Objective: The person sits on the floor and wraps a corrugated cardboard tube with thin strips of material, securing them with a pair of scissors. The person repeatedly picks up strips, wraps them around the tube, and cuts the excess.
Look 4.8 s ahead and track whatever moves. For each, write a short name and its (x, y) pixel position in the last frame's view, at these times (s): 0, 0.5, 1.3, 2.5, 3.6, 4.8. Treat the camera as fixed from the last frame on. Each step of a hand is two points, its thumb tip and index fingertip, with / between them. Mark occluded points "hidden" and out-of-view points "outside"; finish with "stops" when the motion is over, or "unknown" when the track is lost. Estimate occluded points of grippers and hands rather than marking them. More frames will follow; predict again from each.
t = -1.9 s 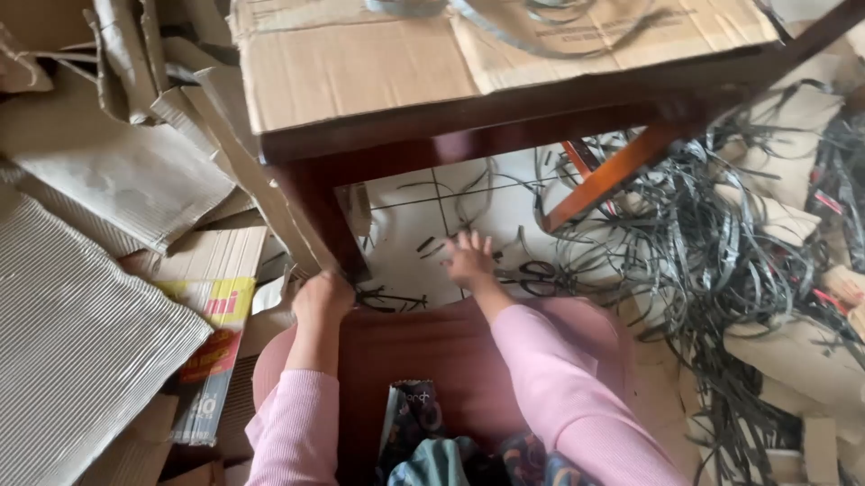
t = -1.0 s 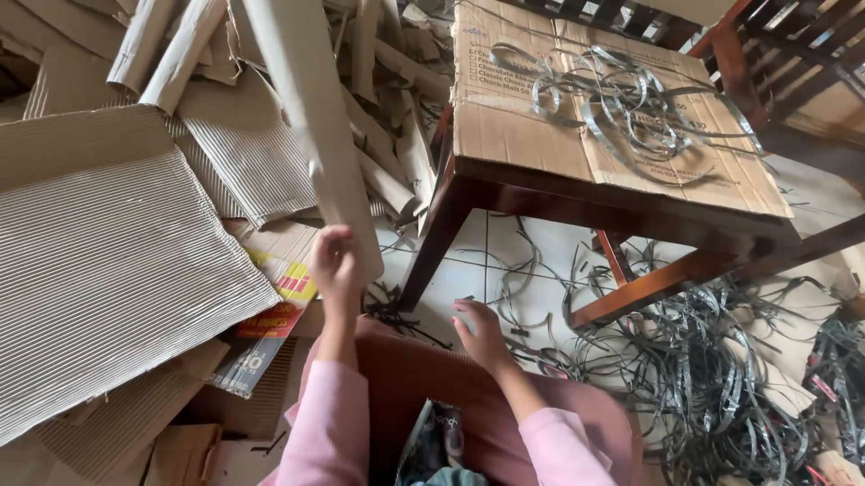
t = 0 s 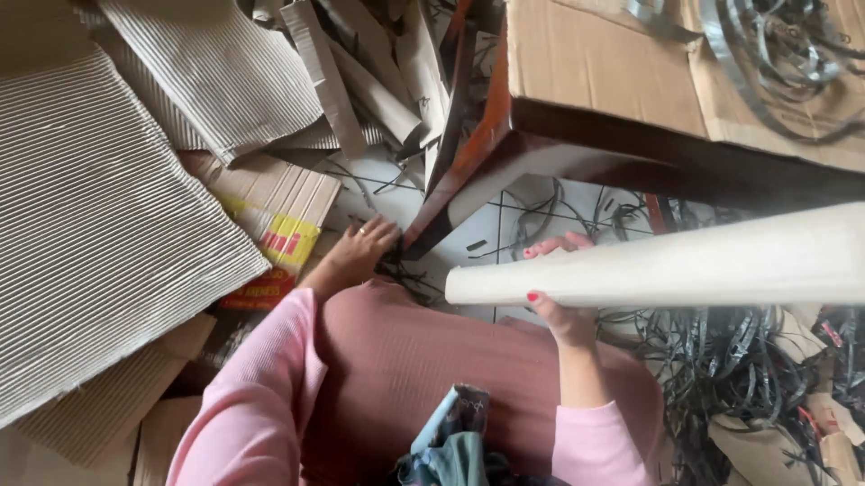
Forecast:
corrugated cardboard tube: (669, 266) (607, 265) (534, 281) (489, 272) (469, 197) (451, 210)
cardboard piece with yellow and red print: (270, 243) (249, 235) (228, 208) stops
left hand: (387, 285)/(400, 232) (332, 266)/(333, 246) (303, 331)/(285, 328) (429, 295)/(399, 179) (466, 245)/(449, 163) (471, 226)/(463, 184)
right hand: (523, 291)/(571, 233) (479, 292)/(508, 240) (433, 303)/(450, 251) (433, 307)/(454, 266) (475, 225)/(475, 220) (471, 254)/(482, 216)

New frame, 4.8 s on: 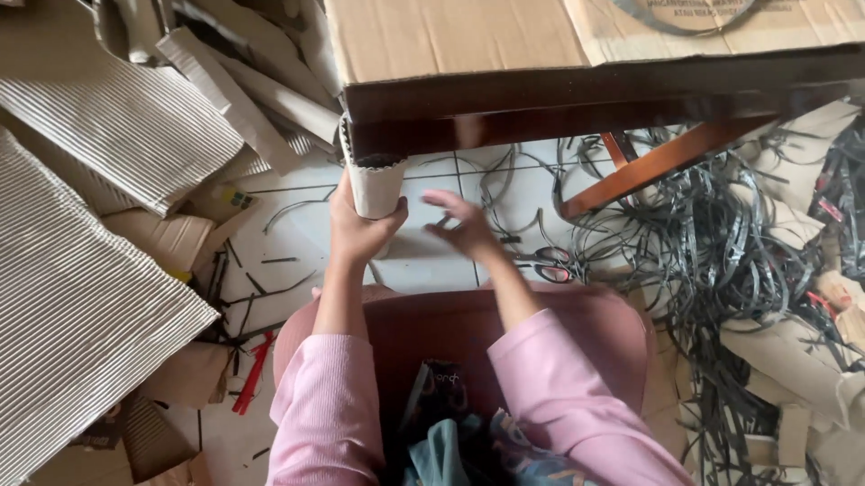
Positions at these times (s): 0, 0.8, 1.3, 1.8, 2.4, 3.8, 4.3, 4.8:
corrugated cardboard tube: (374, 197) (376, 197) (379, 185) (370, 181) (336, 182) stops
thin dark plastic strip: (489, 192) (501, 196) (419, 187) (381, 209) (364, 237) (358, 216) (349, 207) (327, 214)
left hand: (399, 208)/(377, 167) (407, 205)/(383, 172) (339, 168)/(369, 155) (344, 175)/(346, 172) (380, 200)/(385, 204) (343, 208)/(360, 219) (347, 202)/(349, 213) (340, 205)/(350, 213)
right hand: (421, 231)/(420, 191) (515, 177)/(517, 176) (417, 181)/(401, 173) (415, 187)/(404, 166) (380, 248)/(364, 249) (387, 218)/(386, 223) (391, 194)/(394, 198) (368, 248)/(378, 253)

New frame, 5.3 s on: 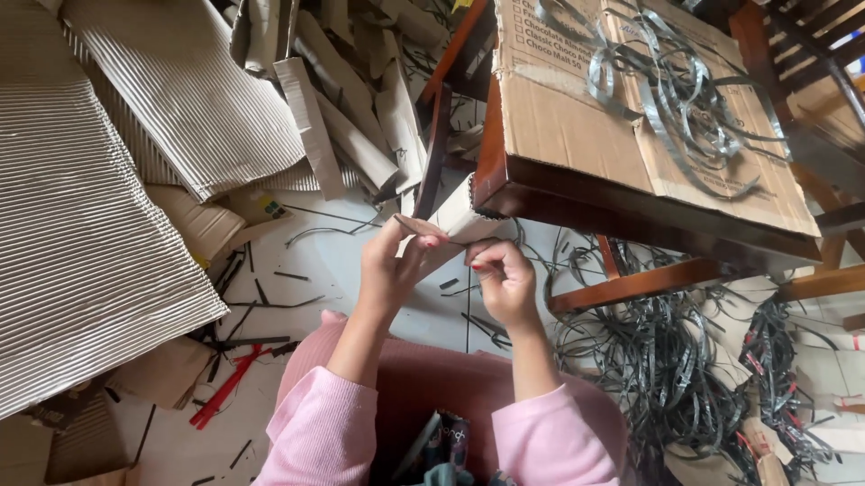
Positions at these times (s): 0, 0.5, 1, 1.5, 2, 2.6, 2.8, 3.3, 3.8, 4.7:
thin dark plastic strip: (446, 240) (454, 244) (455, 251) (461, 252) (452, 246) (456, 247) (456, 252) (455, 252) (448, 252) (442, 246)
left hand: (433, 233)/(435, 237) (449, 244)/(454, 252) (455, 248)/(453, 250) (454, 251)/(457, 252) (448, 248)/(449, 220) (445, 255)/(449, 218) (446, 250)/(449, 219) (445, 252)/(446, 237) (450, 263)/(447, 257) (423, 237)/(427, 241)
right hand: (474, 259)/(477, 266) (471, 254)/(469, 264) (454, 286)/(462, 291) (465, 280)/(487, 282) (456, 254)/(452, 259) (461, 252)/(462, 250) (463, 256)/(460, 253) (463, 252)/(462, 253) (458, 260)/(454, 263) (465, 261)/(465, 261)

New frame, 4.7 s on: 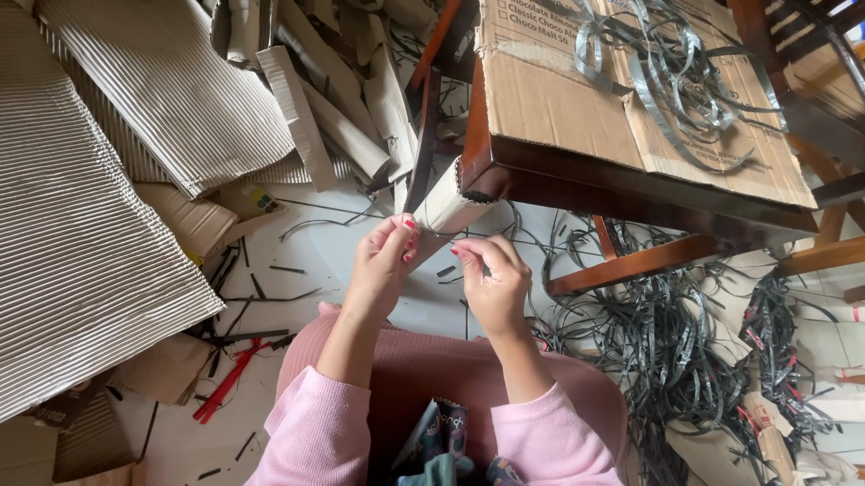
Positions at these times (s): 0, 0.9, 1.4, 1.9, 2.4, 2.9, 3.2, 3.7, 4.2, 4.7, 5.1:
black-handled scissors: hidden (507, 321) (501, 320) (492, 333) (500, 309) (457, 309) (460, 297) (467, 292) (487, 312) (467, 313) (467, 313)
thin dark plastic strip: (432, 231) (414, 239) (412, 236) (418, 221) (435, 222) (422, 224) (422, 227) (423, 222) (437, 224) stops
thin dark plastic strip: hidden hidden hidden hidden hidden hidden hidden (498, 244) (498, 244) (499, 255) (477, 283)
left hand: (414, 222)/(417, 226) (418, 245)/(417, 246) (415, 241)/(410, 242) (415, 234)/(413, 235) (449, 228)/(433, 212) (410, 221)/(415, 224) (409, 220)/(415, 227) (397, 224)/(406, 236) (474, 310)/(477, 295) (445, 339)/(439, 316) (469, 301)/(457, 292)
right hand: (457, 245)/(457, 245) (525, 337)/(520, 334) (519, 325)/(518, 324) (515, 331)/(514, 329) (492, 305)/(503, 292) (503, 376)/(456, 359) (498, 353)/(453, 338) (474, 344)/(464, 346) (494, 341)/(501, 336) (479, 287)/(477, 287) (475, 290)/(463, 286)

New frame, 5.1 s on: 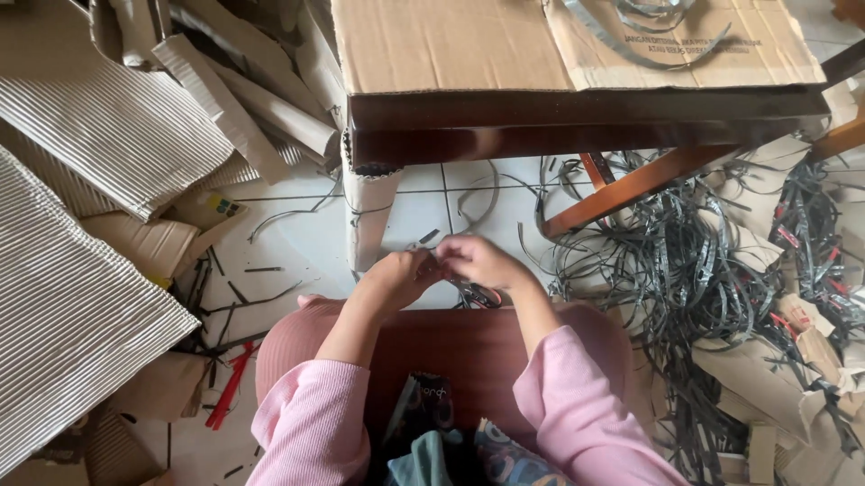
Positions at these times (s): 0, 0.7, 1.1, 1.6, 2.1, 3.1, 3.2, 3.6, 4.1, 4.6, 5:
thin dark plastic strip: (439, 257) (415, 245) (395, 216) (396, 213) (448, 207) (387, 206) (383, 204) (345, 206) (391, 254) (386, 271) (381, 272)
left hand: (439, 274)/(428, 266) (374, 252)/(377, 268) (297, 219)/(303, 220) (302, 223)/(308, 218) (327, 232)/(329, 224) (324, 172)/(305, 179) (321, 169)/(311, 179) (293, 193)/(304, 180) (352, 247)/(357, 241) (392, 264)/(392, 264) (376, 255)/(375, 248)
right hand: (445, 260)/(431, 260) (457, 243)/(454, 236) (485, 220)/(489, 216) (494, 204)/(500, 200) (506, 196)/(509, 198) (394, 199)/(395, 197) (397, 203)/(395, 207) (395, 212)/(391, 217) (410, 280)/(405, 275) (399, 281)/(392, 278) (390, 263)/(385, 265)

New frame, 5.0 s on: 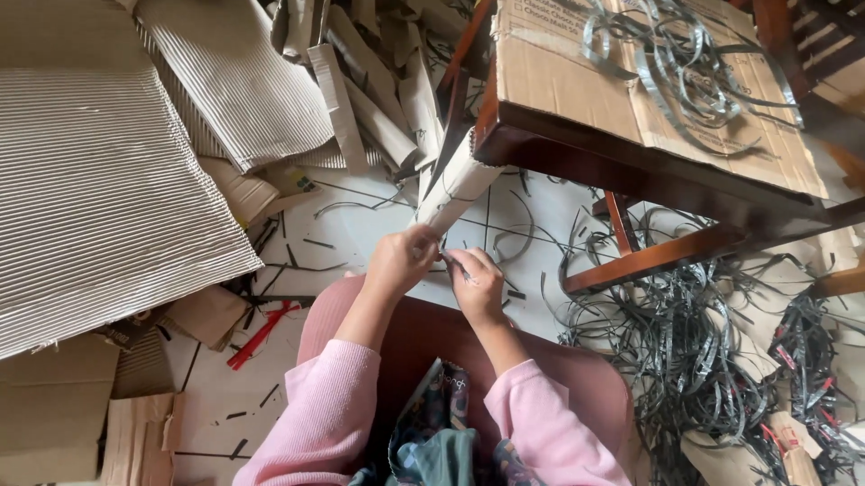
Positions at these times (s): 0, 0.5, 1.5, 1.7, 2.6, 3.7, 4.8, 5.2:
thin dark plastic strip: (443, 257) (430, 240) (420, 232) (426, 235) (414, 226) (425, 230) (427, 241) (436, 247)
left hand: (437, 246)/(437, 241) (417, 227)/(410, 228) (376, 198)/(367, 189) (375, 191)/(365, 188) (374, 189)/(365, 188) (414, 227)/(414, 226) (426, 243)/(423, 244) (420, 232)/(415, 244)
right hand: (448, 255)/(446, 254) (445, 260)/(438, 258) (461, 262)/(451, 259) (471, 262)/(461, 259) (441, 262)/(439, 268) (427, 263)/(427, 271) (431, 248)/(425, 250) (429, 247)/(433, 242)

